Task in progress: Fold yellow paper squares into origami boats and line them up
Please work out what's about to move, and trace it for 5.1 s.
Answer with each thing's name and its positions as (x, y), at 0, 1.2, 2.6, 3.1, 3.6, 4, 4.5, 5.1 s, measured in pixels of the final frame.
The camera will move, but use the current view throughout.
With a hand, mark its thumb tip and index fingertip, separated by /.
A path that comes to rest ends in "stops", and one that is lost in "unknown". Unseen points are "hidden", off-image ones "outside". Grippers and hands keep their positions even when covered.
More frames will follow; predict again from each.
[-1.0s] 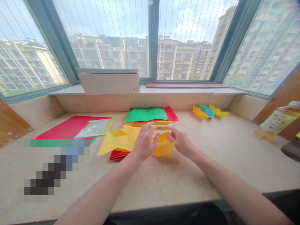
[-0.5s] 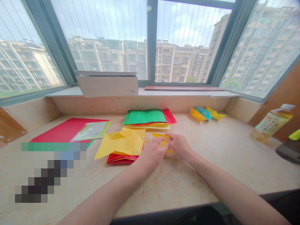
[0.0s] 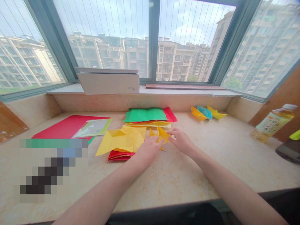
left hand: (157, 145)/(165, 142) (159, 145)/(159, 147) (159, 146)/(160, 145) (159, 146)/(161, 146) (158, 148)/(163, 147) (159, 150)/(163, 149) (157, 144)/(160, 140) (158, 143)/(158, 141)
right hand: (170, 137)/(165, 133) (168, 142)/(165, 137) (165, 147)/(159, 148) (168, 138)/(163, 140) (166, 141)/(162, 140) (166, 141)/(162, 139) (165, 143)/(161, 141) (161, 143)/(160, 129)

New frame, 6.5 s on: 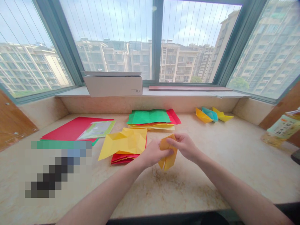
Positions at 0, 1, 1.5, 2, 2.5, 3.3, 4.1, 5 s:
yellow origami paper boat: (168, 152) (167, 134) (165, 131) (167, 137) (167, 136) (170, 134) (172, 132) (173, 135)
left hand: (173, 151)/(173, 150) (165, 134)/(165, 135) (163, 132)/(164, 131) (161, 132)/(160, 127) (166, 138)/(166, 135) (167, 136)/(168, 139) (170, 139)/(170, 146) (171, 140)/(172, 149)

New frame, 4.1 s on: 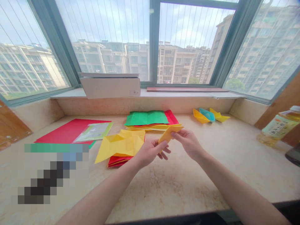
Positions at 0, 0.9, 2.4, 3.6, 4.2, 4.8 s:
yellow origami paper boat: (169, 133) (171, 136) (173, 134) (165, 139) (164, 143) (165, 138)
left hand: (168, 141)/(168, 148) (168, 142)/(170, 151) (168, 142)/(168, 143) (165, 136)/(165, 142) (163, 136)/(169, 143) (166, 138)/(168, 140)
right hand: (172, 133)/(168, 133) (177, 127)/(171, 132) (184, 123)/(179, 136) (182, 128)/(172, 140) (172, 134)/(169, 136) (172, 133)/(173, 124)

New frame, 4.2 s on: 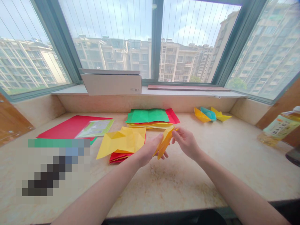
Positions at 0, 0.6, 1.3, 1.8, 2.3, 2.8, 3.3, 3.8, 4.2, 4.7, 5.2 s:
yellow origami paper boat: (165, 141) (166, 135) (164, 131) (169, 133) (175, 134) (174, 135) (171, 145) (172, 145) (175, 149) (177, 151) (179, 150)
left hand: (164, 134)/(170, 140) (167, 136)/(169, 138) (168, 137)/(167, 132) (171, 145)/(170, 129) (170, 140)/(169, 128) (172, 143)/(170, 132) (164, 134)/(163, 128) (166, 136)/(167, 134) (169, 143)/(171, 138) (170, 144)/(169, 144) (168, 142)/(168, 142)
right hand: (173, 132)/(170, 134) (173, 131)/(174, 122) (168, 139)/(166, 139) (169, 134)/(166, 135) (172, 134)/(168, 133) (173, 135)/(168, 134) (168, 145)/(164, 146) (169, 146)/(166, 147) (171, 149)/(169, 151) stops

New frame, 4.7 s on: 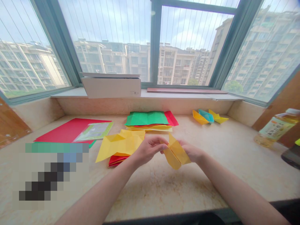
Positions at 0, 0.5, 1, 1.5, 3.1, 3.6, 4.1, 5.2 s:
yellow origami paper boat: (176, 153) (178, 152) (176, 138) (166, 145) (229, 130) (237, 136) stops
creased yellow paper square: (119, 146) (119, 146) (119, 146) (119, 146) (119, 146) (119, 146) (114, 144) (141, 156)
left hand: (169, 146)/(168, 146) (167, 144)/(167, 144) (154, 130)/(155, 129) (155, 133)/(157, 132) (159, 142)/(162, 142) (157, 138)/(159, 138) (135, 135)/(131, 135) (152, 158)/(158, 151)
right hand: (170, 151)/(165, 152) (172, 150)/(167, 152) (171, 136)/(168, 137) (169, 150)/(163, 137) (234, 134)/(236, 132) (215, 125)/(214, 127) (175, 135)/(171, 133) (169, 141)/(166, 140)

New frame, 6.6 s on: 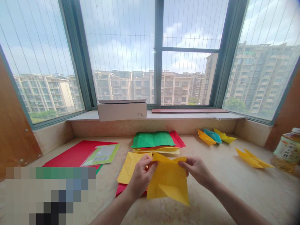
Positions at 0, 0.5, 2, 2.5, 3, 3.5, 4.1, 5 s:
creased yellow paper square: (168, 178) (169, 158) (170, 152) (170, 156) (176, 157) (171, 154) (177, 165) (171, 172)
left hand: (159, 162)/(161, 167) (159, 166)/(159, 153) (161, 166)/(162, 167) (165, 169)/(164, 168) (172, 170)/(172, 173) (168, 166)/(168, 172) (167, 171)/(166, 174) (156, 159)/(162, 165)
right hand: (178, 162)/(178, 167) (182, 163)/(177, 159) (183, 161)/(181, 158) (182, 163)/(183, 148) (171, 173)/(165, 170) (185, 154)/(177, 155) (183, 160)/(174, 160) (185, 177)/(173, 175)

